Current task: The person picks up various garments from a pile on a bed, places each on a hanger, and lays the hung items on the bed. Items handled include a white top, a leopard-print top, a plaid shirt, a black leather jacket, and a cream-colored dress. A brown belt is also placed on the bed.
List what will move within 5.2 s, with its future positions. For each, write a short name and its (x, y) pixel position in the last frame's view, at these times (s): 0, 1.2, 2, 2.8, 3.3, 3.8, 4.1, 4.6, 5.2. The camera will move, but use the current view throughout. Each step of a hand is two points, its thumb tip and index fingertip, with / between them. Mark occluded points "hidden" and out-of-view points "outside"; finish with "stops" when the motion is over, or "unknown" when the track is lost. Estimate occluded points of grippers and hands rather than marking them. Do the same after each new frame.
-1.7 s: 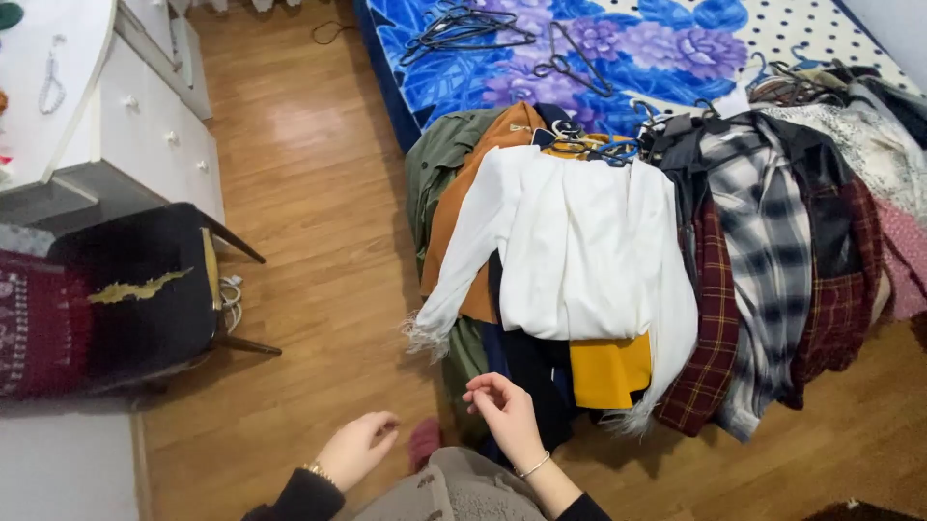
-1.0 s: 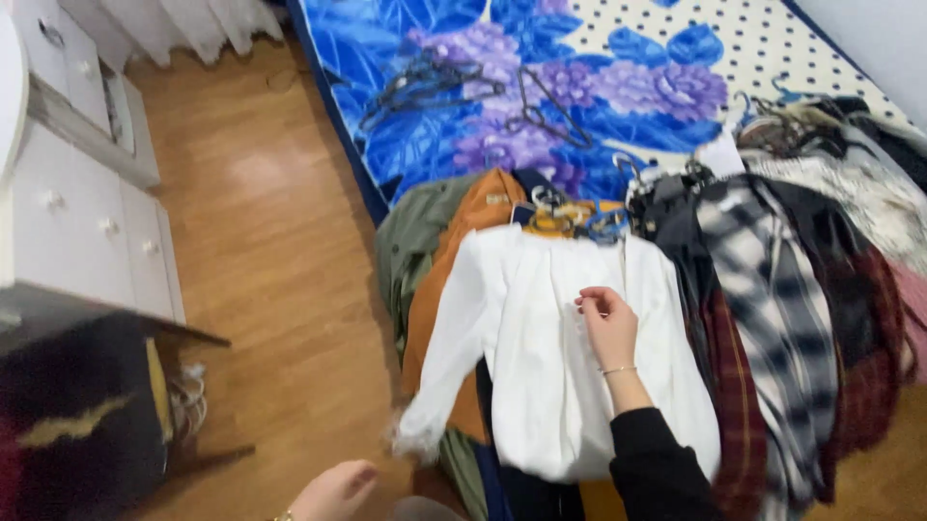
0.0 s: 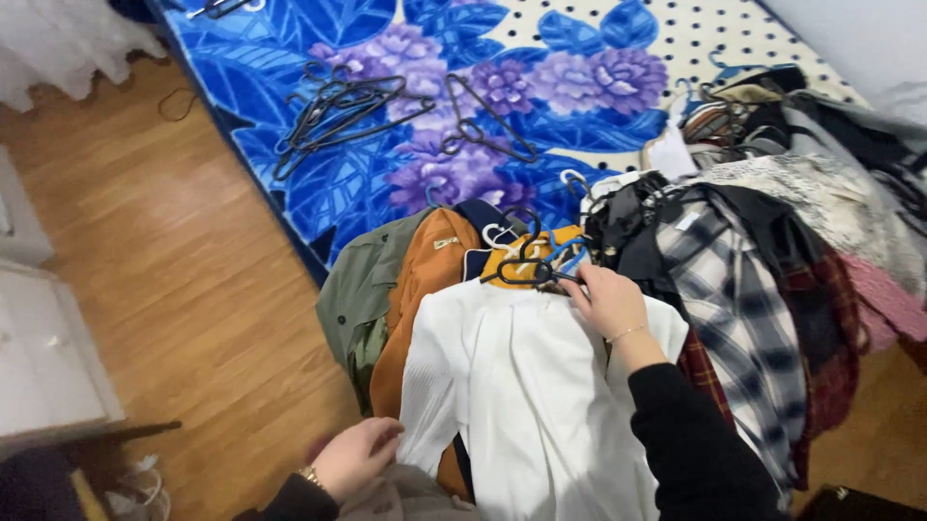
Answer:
white top with feather cuffs: (529, 391) (207, 189) (209, 154) outside outside outside outside outside outside
black hanger with oval loop: (524, 269) (55, 3) outside outside outside outside outside outside outside
left hand: (399, 440)/(402, 433) (122, 241)/outside outside (17, 28)/(37, 1) outside outside outside outside outside
right hand: (562, 283)/(585, 290) (156, 115)/(221, 193) outside outside outside outside outside outside outside

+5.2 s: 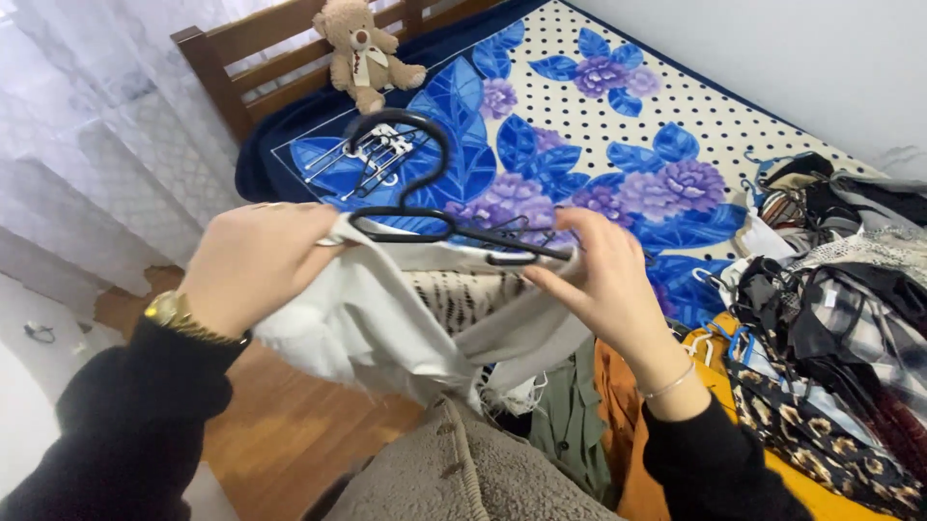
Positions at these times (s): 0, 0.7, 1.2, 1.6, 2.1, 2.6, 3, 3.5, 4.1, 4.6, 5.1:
white top with feather cuffs: (420, 340) (400, 346) (416, 314) (428, 304) (429, 247) (419, 282) (458, 272) (450, 289) (260, 326) (254, 254) (373, 178)
black hanger with oval loop: (406, 223) (352, 229) (396, 217) (404, 166) (486, 31) (541, 84) (511, 96) (450, 150) (232, 218) (291, 136) (413, 91)
left hand: (342, 242)/(328, 236) (291, 238)/(284, 250) (343, 226)/(329, 223) (351, 172)/(345, 166) (283, 135)/(252, 100) (193, 131)/(195, 95) (419, 183)/(364, 200) (371, 188)/(357, 202) (230, 288)/(206, 301) (270, 274)/(255, 281) (350, 220)/(341, 221)
right hand: (525, 271)/(553, 224) (548, 269)/(536, 253) (495, 208)/(492, 203) (499, 218)/(492, 213) (576, 116)/(573, 110) (615, 134)/(620, 141) (585, 146)/(592, 149) (533, 203)/(531, 195) (317, 243)/(313, 229) (334, 159)/(333, 147) (438, 98)/(440, 100)

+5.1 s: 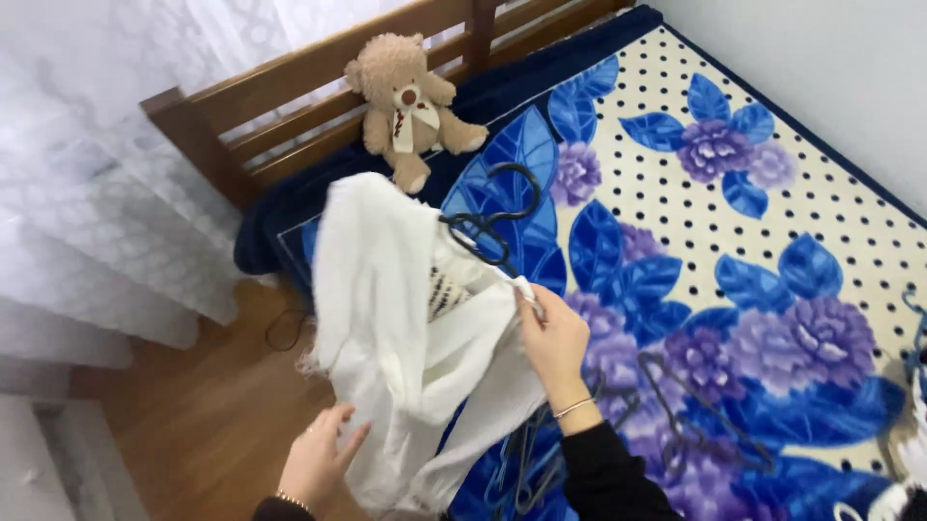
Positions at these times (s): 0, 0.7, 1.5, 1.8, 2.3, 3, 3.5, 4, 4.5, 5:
white top with feather cuffs: (406, 347) (443, 339) (435, 321) stops
black hanger with oval loop: (478, 237) (529, 227) (529, 242) stops
bunch of dark and blue hangers: (536, 456) (536, 456) (536, 456) (546, 421) (591, 484) outside stops
left hand: (366, 431)/(354, 416) (395, 388)/(391, 393) (448, 419)/(450, 425) (452, 454)/(453, 462) outside outside outside outside outside outside
right hand: (521, 295)/(523, 290) (550, 251)/(555, 264) (560, 438)/(577, 464) (517, 440)/(524, 451) (594, 510)/outside outside outside outside outside outside

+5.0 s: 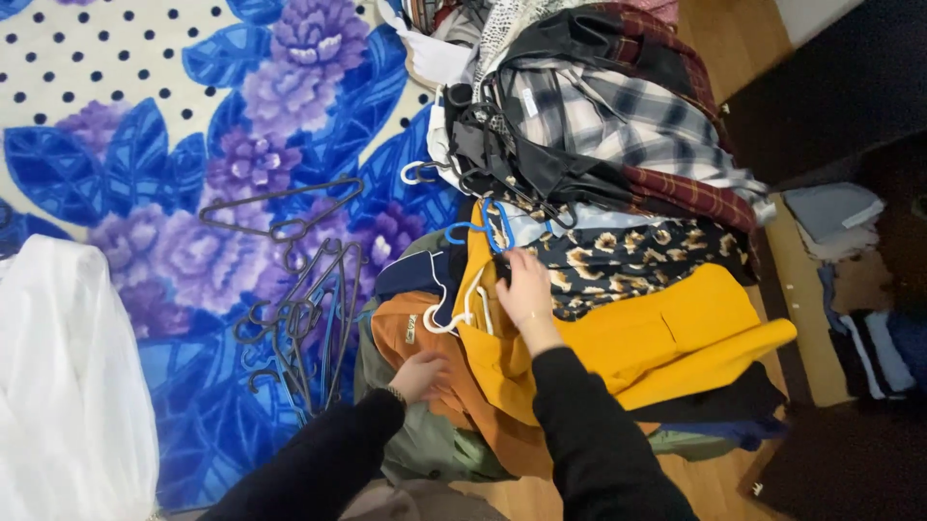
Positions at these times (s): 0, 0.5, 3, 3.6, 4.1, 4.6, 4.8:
leopard-print top: (637, 260) (649, 263) hidden (186, 359) (148, 360) stops
blue plastic hanger: (490, 229) (521, 231) hidden (91, 236) (132, 230) stops
red plaid and black leather jacket: (630, 185) (630, 185) (630, 185) (630, 185) (630, 185) (650, 188) (648, 196)
right hand: (501, 281)/(504, 256) (520, 257)/(531, 246) (348, 500)/(342, 502) (305, 460)/(298, 465) (405, 376)/(399, 375) (569, 168)/(583, 147) (564, 159)/(579, 158)

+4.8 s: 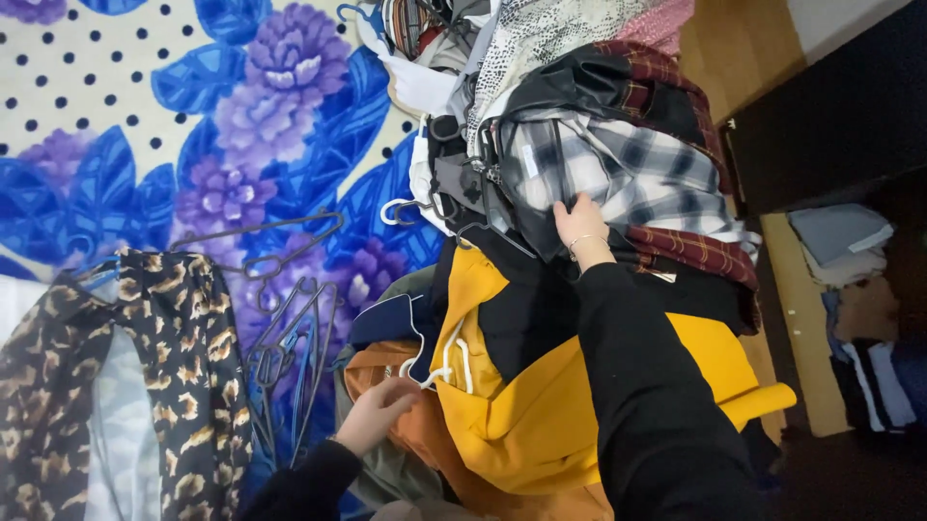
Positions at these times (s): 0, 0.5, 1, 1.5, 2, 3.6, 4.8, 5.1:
black-and-white plaid shirt: (630, 174) (638, 278) (490, 423) (378, 464) (386, 513) outside outside outside
red plaid and black leather jacket: (645, 246) (657, 180) (585, 243) (533, 361) (454, 380) (586, 262) stops
left hand: (414, 398)/(421, 393) (478, 351)/(493, 356) (357, 449)/(354, 413) (236, 496)/(217, 430) (115, 470)/(47, 447) unknown
right hand: (556, 203)/(574, 198) (537, 316)/(529, 350) (493, 443)/(506, 409) (446, 351)/(425, 319) (488, 339)/(490, 318) (358, 408)/(368, 337) outside outside

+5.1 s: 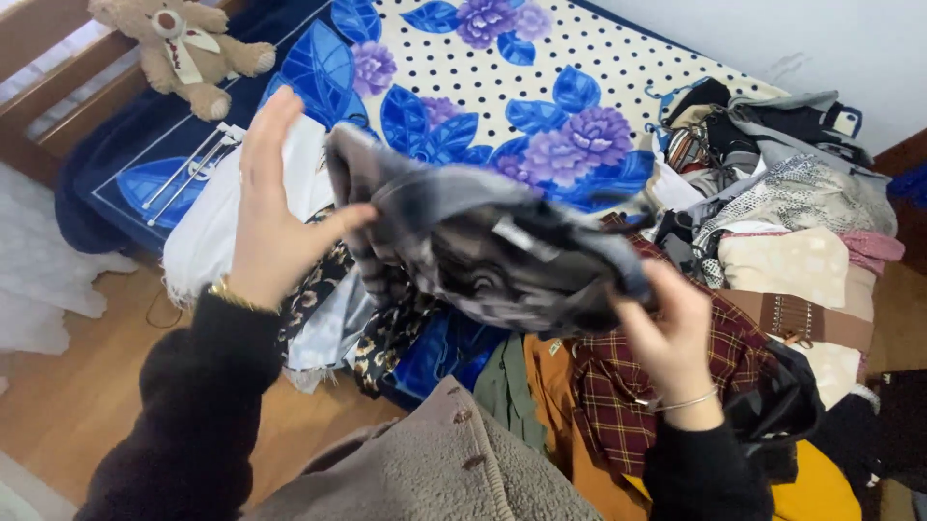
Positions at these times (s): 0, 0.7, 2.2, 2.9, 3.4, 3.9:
leopard-print top: (340, 311) (340, 311) (405, 197) stops
blue plastic hanger: hidden hidden (406, 114) (406, 114) (397, 145) outside
black-and-white plaid shirt: (485, 246) (564, 266) (430, 259) (424, 274) (436, 268) (430, 261)
left hand: (381, 212)/(308, 105) (315, 327)/(315, 308) (390, 221)/(388, 214) (323, 168)/(323, 167) (377, 214)/(364, 206) (358, 123)/(349, 129)
right hand: (614, 286)/(614, 276) (851, 236)/(876, 234) (488, 282)/(483, 297) (475, 310)/(491, 317) (479, 296)/(479, 315) (471, 288)/(476, 312)

